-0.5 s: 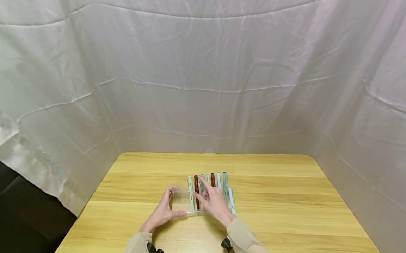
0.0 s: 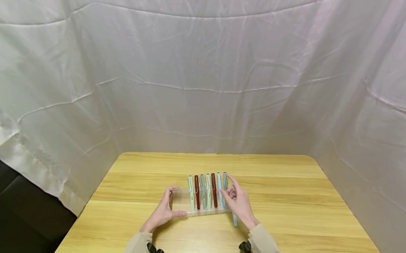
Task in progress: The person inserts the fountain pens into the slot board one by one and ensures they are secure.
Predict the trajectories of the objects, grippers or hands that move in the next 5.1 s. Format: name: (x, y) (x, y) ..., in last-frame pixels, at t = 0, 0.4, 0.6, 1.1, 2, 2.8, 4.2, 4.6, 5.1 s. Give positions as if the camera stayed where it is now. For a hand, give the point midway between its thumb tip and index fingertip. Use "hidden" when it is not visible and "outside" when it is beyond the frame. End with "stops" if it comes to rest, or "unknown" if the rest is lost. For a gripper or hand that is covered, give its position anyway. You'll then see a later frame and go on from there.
light blue fountain pen: (235, 219) (235, 219) (235, 219) (235, 219) (234, 207) (239, 208) (238, 202) (236, 199) (235, 196)
right hand: (224, 183) (239, 183) (240, 186) (239, 192) (236, 192) (236, 195) (238, 187) stops

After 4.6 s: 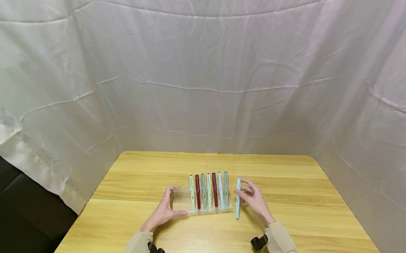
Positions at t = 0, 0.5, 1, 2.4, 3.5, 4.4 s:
light blue fountain pen: (238, 199) (238, 196) (236, 194) (214, 190) (198, 192) (190, 195)
right hand: (238, 185) (238, 185) (237, 183) (218, 181) (200, 184) (190, 188)

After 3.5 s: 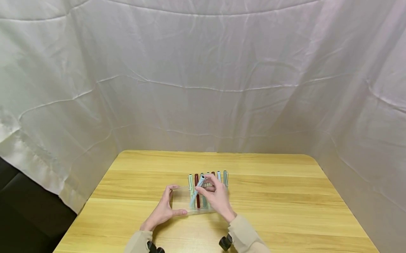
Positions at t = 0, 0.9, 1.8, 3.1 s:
light blue fountain pen: (197, 191) (189, 195) (187, 197) (186, 193)
right hand: (200, 183) (189, 187) (186, 187) (185, 182)

